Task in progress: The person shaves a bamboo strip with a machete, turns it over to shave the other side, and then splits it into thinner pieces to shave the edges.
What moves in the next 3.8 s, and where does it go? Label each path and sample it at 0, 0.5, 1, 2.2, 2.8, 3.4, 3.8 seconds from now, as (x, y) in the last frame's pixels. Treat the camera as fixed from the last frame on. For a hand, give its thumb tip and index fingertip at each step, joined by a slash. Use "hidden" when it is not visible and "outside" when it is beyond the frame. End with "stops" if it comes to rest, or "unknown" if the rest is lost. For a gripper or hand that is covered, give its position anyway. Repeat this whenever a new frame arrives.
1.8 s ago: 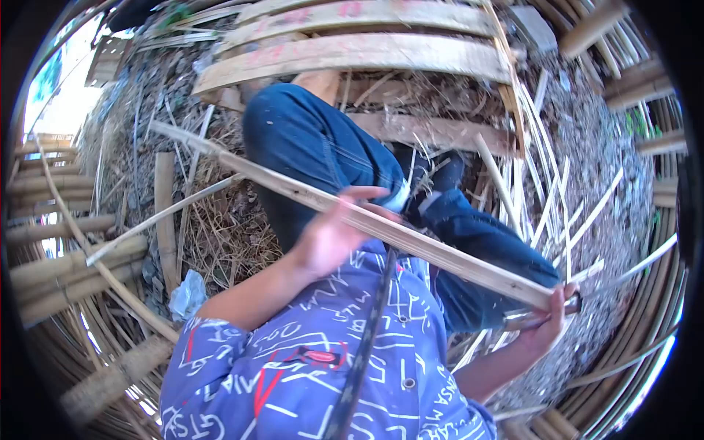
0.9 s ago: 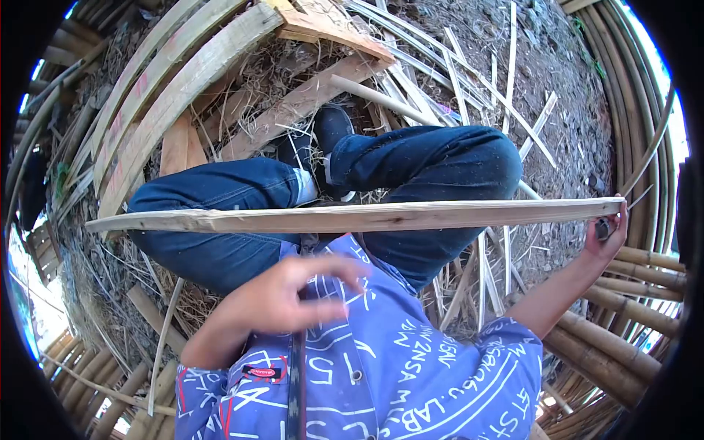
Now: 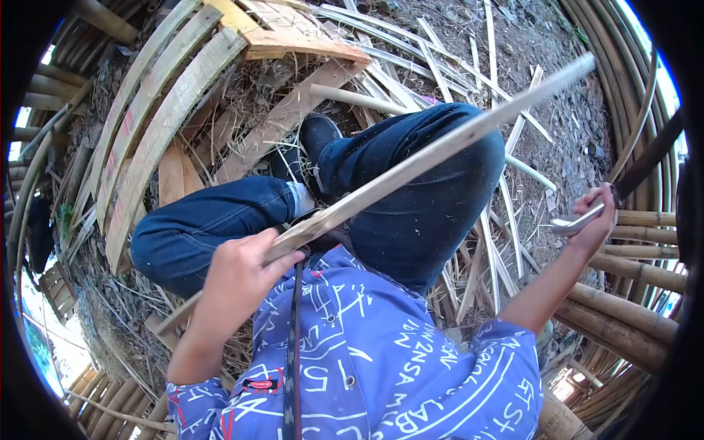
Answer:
long flat bamboo strip: (396, 178) (463, 137) (521, 135) (526, 127) (476, 138) (507, 127) (518, 123)
steel machete with dark handle: (642, 167) (324, 130) (411, 80) (404, 122) (587, 126) (416, 116) (434, 84)
left hand: (301, 255)/(274, 249) (379, 222)/(378, 222) (453, 190)/(450, 184) (457, 200)/(454, 191) (380, 250)/(381, 236) (424, 220)/(424, 210) (424, 221)/(421, 215)
right hand: (604, 180)/(598, 181) (485, 194)/(502, 188) (504, 178)/(517, 173) (510, 159)/(530, 158) (582, 132)/(583, 138) (504, 181)/(524, 176) (536, 143)/(541, 146)

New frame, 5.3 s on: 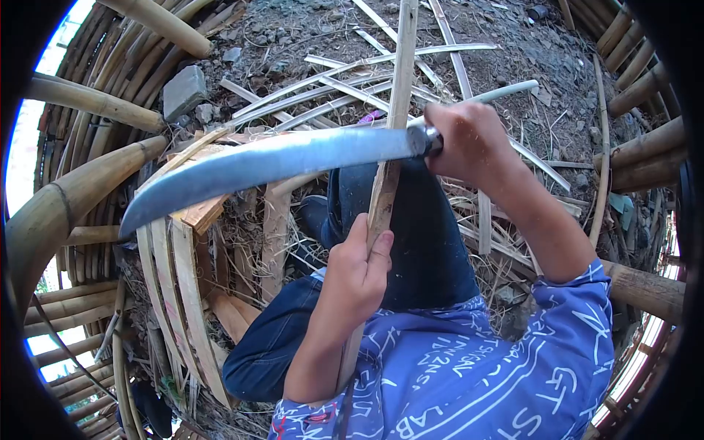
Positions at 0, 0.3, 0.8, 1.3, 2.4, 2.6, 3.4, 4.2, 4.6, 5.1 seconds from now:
long flat bamboo strip: (398, 115) (394, 129) (394, 149) (378, 127) (378, 144) (372, 141) (384, 128) (370, 172) (340, 172) (326, 183)
steel machete with dark handle: (286, 156) (306, 94) (440, 9) (281, 184) (306, 67) (305, 43) (297, 181) (299, 155) (299, 118) (398, 16)
left hand: (388, 230)/(386, 230) (387, 234)/(387, 238) (363, 297)/(367, 302) (357, 260)/(366, 289) (372, 260)/(368, 289) (366, 265)/(362, 293) (371, 285)/(360, 290) (365, 315)/(355, 317) (354, 329)/(345, 328) (347, 344)/(342, 347)
right hand: (432, 143)/(440, 130) (446, 103)/(453, 98) (482, 42)/(484, 43) (437, 166)/(446, 152) (451, 73)/(451, 68) (447, 59)/(448, 55) (438, 150)/(450, 135) (443, 108)/(453, 95) (441, 90)/(446, 79) (458, 54)/(462, 51)

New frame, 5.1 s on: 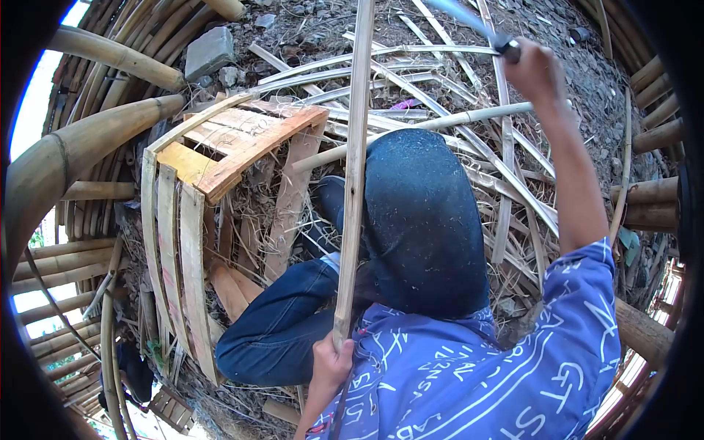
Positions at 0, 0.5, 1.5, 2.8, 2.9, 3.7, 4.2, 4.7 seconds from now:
long flat bamboo strip: (355, 165) (368, 132) (427, 162) (408, 149) (405, 147) (314, 165) (335, 123) (394, 161)
steel machete with dark handle: (456, 11) (514, 37) (363, 94) (424, 6) (421, 16) (559, 19) (531, 8) outside
left hand: (354, 335)/(346, 336) (348, 326)/(334, 318) (367, 338)/(355, 335) (351, 348)/(337, 349) (348, 351)/(334, 351) (292, 372)/(289, 368) (293, 375)/(294, 369) (295, 378)/(296, 377)
right hand: (510, 61)/(515, 59) (525, 139)/(530, 129) (513, 117)/(529, 110) (548, 61)/(556, 50) (552, 56)/(558, 48) (566, 84)/(570, 94) (535, 118)/(541, 118) (530, 62)/(536, 62)

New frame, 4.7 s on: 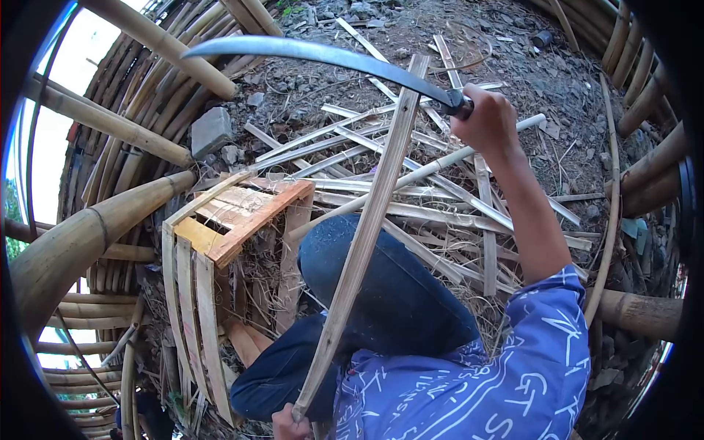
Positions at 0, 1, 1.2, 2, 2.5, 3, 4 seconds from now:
long flat bamboo strip: (372, 220) (313, 210) (336, 221) (329, 236) (337, 228) (384, 209) (390, 235)
steel machete with dark handle: (336, 56) (442, 67) (301, 86) (462, 63) (463, 63) (372, 120) (318, 191)
left hand: (298, 412)/(299, 412) (289, 414)/(282, 410) (294, 415)/(287, 415) (284, 424)/(283, 428) (293, 387)/(282, 389) (326, 362)/(301, 370) (343, 371)/(317, 384)
right hand: (460, 104)/(466, 102) (454, 149)/(460, 149) (425, 139)/(434, 136) (476, 135)/(485, 141) (440, 160)/(448, 169) (436, 226)/(440, 216) (444, 201)/(453, 190)

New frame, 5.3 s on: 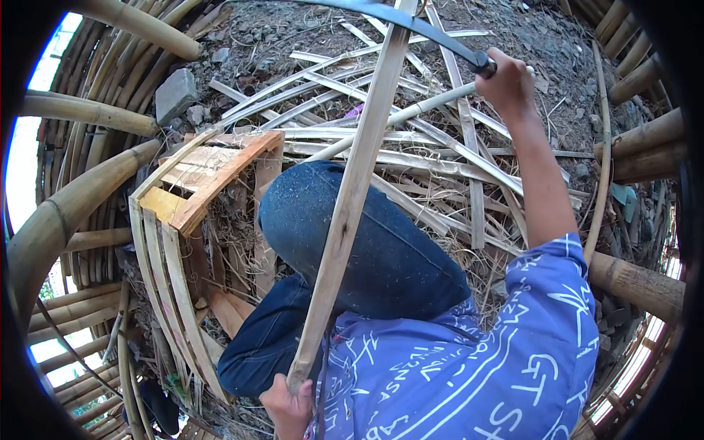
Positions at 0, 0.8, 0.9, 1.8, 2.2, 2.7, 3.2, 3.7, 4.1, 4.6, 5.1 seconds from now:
long flat bamboo strip: (357, 176) (295, 166) (295, 165) (344, 177) (336, 189) (360, 192) (348, 190) (335, 213) (347, 210) (346, 213) (348, 216)
steel machete with dark handle: (391, 14) (463, 12) (460, 14) (251, 114) (256, 110) outside (418, 36) (252, 187) (251, 165) (266, 147) (411, 20)
left hand: (302, 378)/(295, 385) (279, 384)/(265, 396) (278, 377)/(265, 390) (289, 377)/(282, 382) (290, 386)/(286, 392) (288, 412)/(284, 408) (281, 394)/(285, 385) (288, 377)/(291, 376) (294, 390)/(297, 394) (300, 395)/(300, 399) (296, 413)/(293, 407)
right hand: (482, 64)/(486, 59) (474, 100)/(476, 102) (460, 113)/(464, 113) (410, 117)/(421, 108) (411, 100)/(418, 88) (489, 41)/(492, 41) (458, 131)/(463, 129) (409, 179)/(419, 162) (413, 145)/(428, 131) (426, 114)/(432, 101) (465, 49)/(468, 48)

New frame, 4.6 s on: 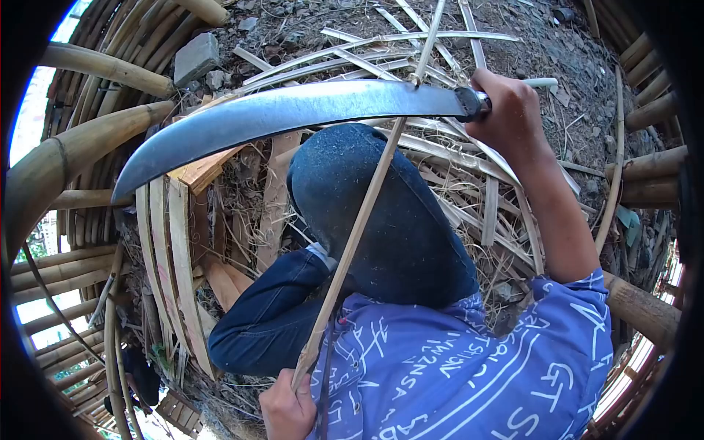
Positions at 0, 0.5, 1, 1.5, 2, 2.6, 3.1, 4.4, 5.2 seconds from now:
long flat bamboo strip: (375, 187) (373, 192) (391, 182) (386, 165) (396, 145) (396, 174) (393, 173) (380, 152) (390, 166)
steel machete with dark handle: (303, 107) (460, 11) (492, 47) (532, 48) (274, 146) (309, 115) (399, 24) (495, 56) (278, 124)
left hand: (305, 378)/(303, 382) (295, 397)/(292, 389) (280, 395)/(280, 387) (272, 364)/(277, 375) (293, 344)/(298, 365) (318, 348)/(310, 360) (320, 357)/(321, 368) (296, 336)/(303, 356) (330, 325)/(321, 342)
right hand: (470, 99)/(478, 88) (508, 48)/(511, 48) (522, 93)/(529, 90) (503, 132)/(509, 134) (460, 178)/(466, 157) (468, 122)/(477, 114) (488, 78)/(491, 75) (472, 141)/(480, 145) (444, 128)/(452, 110)

